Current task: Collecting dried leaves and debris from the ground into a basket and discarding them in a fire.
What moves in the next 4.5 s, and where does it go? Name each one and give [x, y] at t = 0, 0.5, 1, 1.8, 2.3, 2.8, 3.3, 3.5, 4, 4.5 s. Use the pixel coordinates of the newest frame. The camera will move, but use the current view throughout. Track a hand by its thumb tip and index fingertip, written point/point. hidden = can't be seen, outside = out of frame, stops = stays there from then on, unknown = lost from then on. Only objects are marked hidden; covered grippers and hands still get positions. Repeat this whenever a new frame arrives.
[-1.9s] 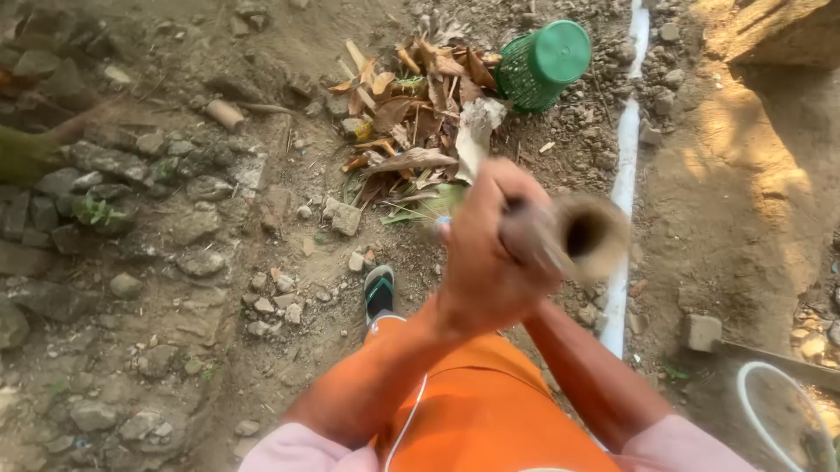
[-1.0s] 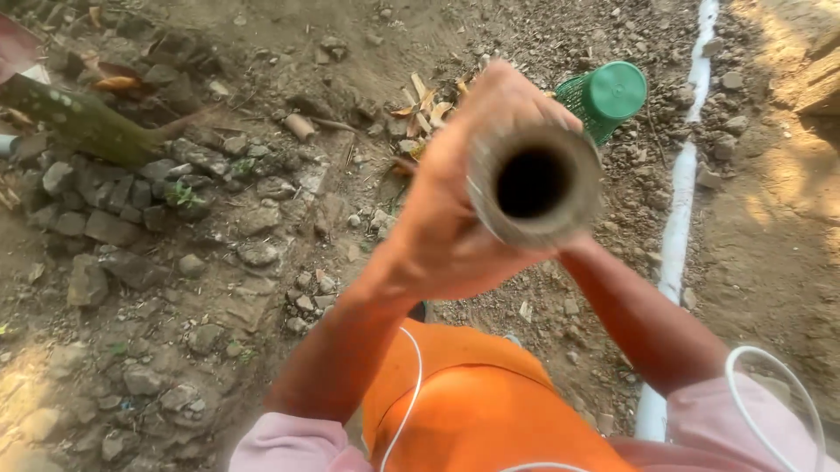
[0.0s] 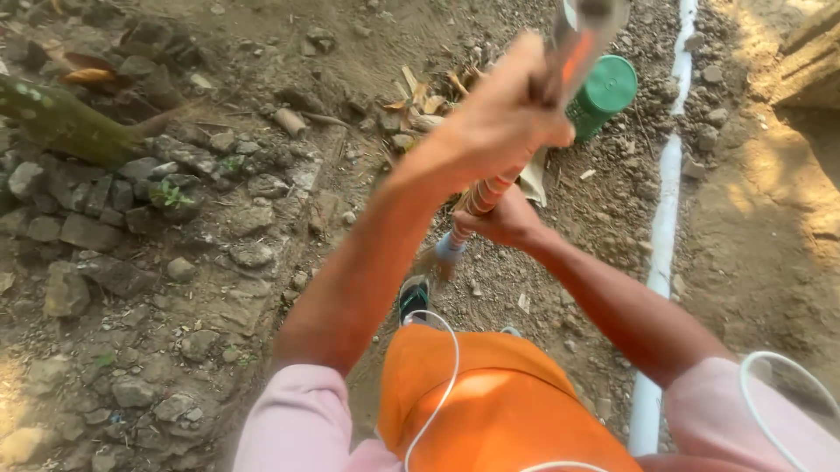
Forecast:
stick broom with striped handle: [486, 194] [536, 62] [497, 87] [437, 20] [777, 153] outside outside outside outside outside
left hand: [563, 136]/[567, 89] [575, 85]/[580, 51] [545, 49]/outside outside outside outside outside outside outside outside
right hand: [460, 216]/[466, 191] [469, 136]/[473, 110] [463, 137]/[480, 140] [445, 91]/[458, 91] [641, 182]/[666, 192] outside outside outside outside outside

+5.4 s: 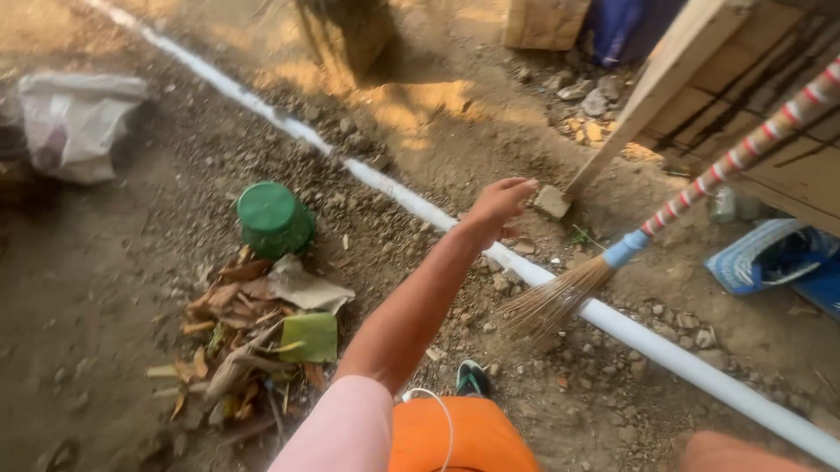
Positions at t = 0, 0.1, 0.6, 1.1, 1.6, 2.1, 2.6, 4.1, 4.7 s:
green plastic basket: [274, 219] [274, 219] [274, 219] [274, 219] [274, 219] [274, 219] [274, 219] [274, 219] [278, 201]
left hand: [536, 186]/[529, 183] [509, 186]/[503, 184] [373, 203]/[378, 200] [337, 242]/[340, 243] [285, 251]/[292, 256] [218, 226]/[229, 232] [239, 235]/[254, 245] [264, 238]/[290, 252] [246, 225]/[263, 228]

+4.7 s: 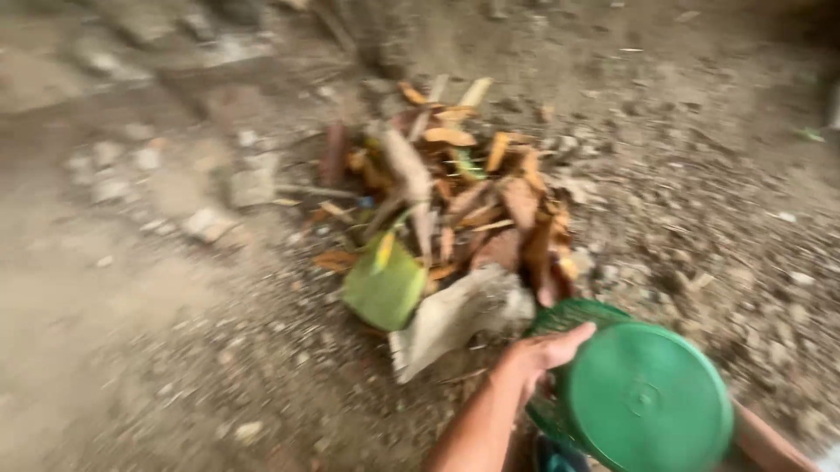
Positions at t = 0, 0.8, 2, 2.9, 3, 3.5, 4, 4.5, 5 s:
green plastic basket: [627, 391] [260, 353] [186, 294] [234, 304] [231, 305] [235, 325] stops
left hand: [593, 324]/[578, 337] [191, 449]/[157, 402] [66, 386]/[130, 348] [179, 356]/[211, 346] [181, 356]/[213, 350] [94, 437]/[138, 411] [353, 395]/[296, 355] [444, 281]/[390, 231] [447, 286]/[399, 254]
right hand: [668, 363]/[645, 382] [328, 315]/[342, 342] [262, 281]/[254, 270] [341, 280]/[346, 280] [344, 281]/[351, 282] [391, 340]/[362, 304] [453, 354]/[433, 283] [455, 379]/[482, 310] [444, 304]/[483, 295]

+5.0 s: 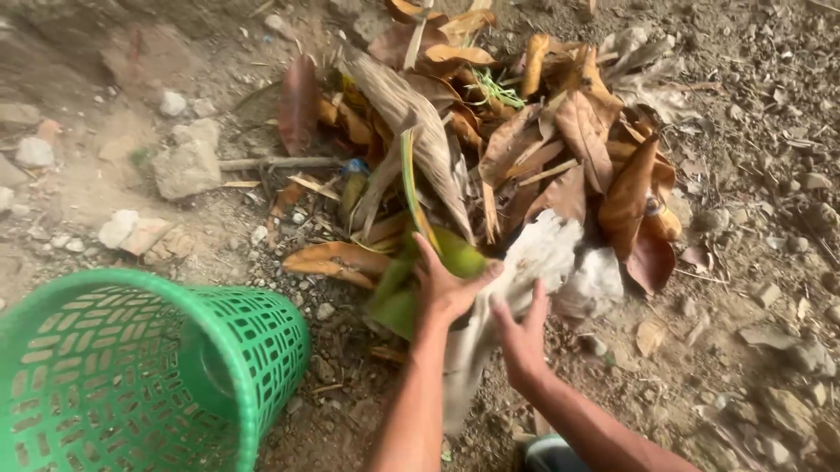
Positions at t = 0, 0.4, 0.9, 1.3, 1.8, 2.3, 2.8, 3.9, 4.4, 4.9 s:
pale sheet and green leaf bunch: [483, 295] [481, 258] [373, 194] [132, 271] [228, 287] [273, 329] [186, 344] stops
bunch of dried brown leaves: [492, 151] [492, 151] [492, 151] [492, 151] [492, 151] [492, 151] [492, 151] [484, 139] [482, 113] [435, 63]
left hand: [496, 274]/[410, 235] [496, 267]/[423, 242] [262, 224]/[265, 147] outside [48, 365]/[58, 382] [194, 337]/[133, 319] [440, 213]/[385, 182] [449, 100]/[380, 114] [503, 114]/[434, 111] [476, 58]/[394, 74]
right hand: [490, 301]/[543, 278] [465, 279]/[492, 240] [291, 284]/[283, 206] outside [132, 314]/[143, 304] [199, 350]/[199, 331] [522, 224]/[511, 216] [540, 119]/[576, 140] [495, 115]/[511, 121] [456, 50]/[476, 15]

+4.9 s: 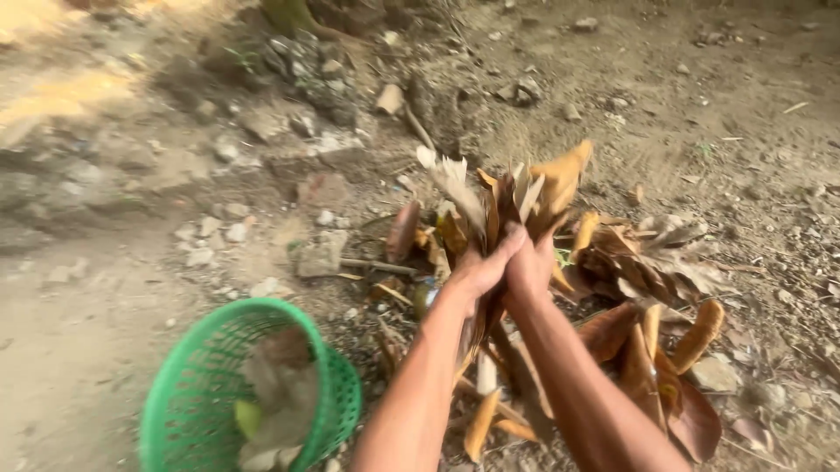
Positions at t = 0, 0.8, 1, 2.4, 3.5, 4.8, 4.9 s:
bunch of dried brown leaves: [501, 229] [79, 178] [65, 227] outside outside outside outside
left hand: [521, 232]/[477, 231] outside/[80, 161] outside/[16, 146] outside/[35, 386] outside outside outside
right hand: [514, 225]/[531, 208] [43, 152]/[71, 111] outside/[13, 136] outside outside outside outside

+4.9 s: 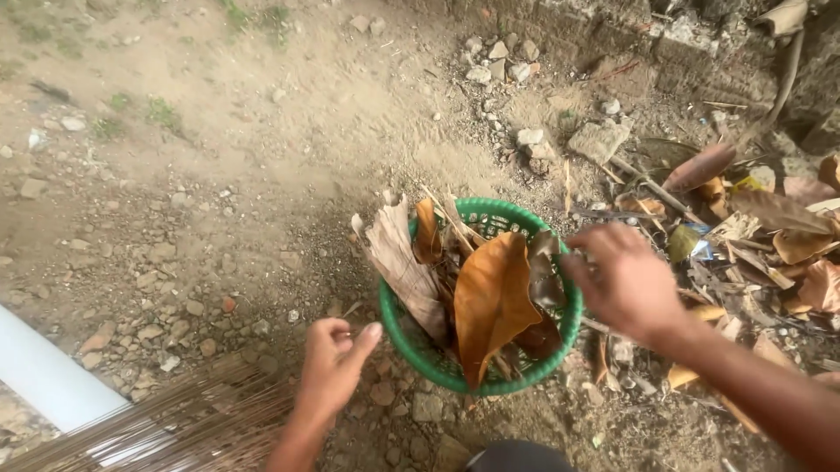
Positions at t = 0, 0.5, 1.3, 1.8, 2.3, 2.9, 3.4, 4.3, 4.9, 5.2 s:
green plastic basket: [480, 296] [478, 308] [746, 232] hidden hidden hidden hidden hidden hidden hidden
bunch of dried brown leaves: [459, 288] [455, 297] outside hidden hidden hidden hidden hidden hidden hidden
left hand: [378, 331]/[353, 332] [448, 365]/[456, 366] [645, 249]/[631, 270] unknown
right hand: [562, 267]/[572, 257] [468, 322]/[473, 328] outside unknown

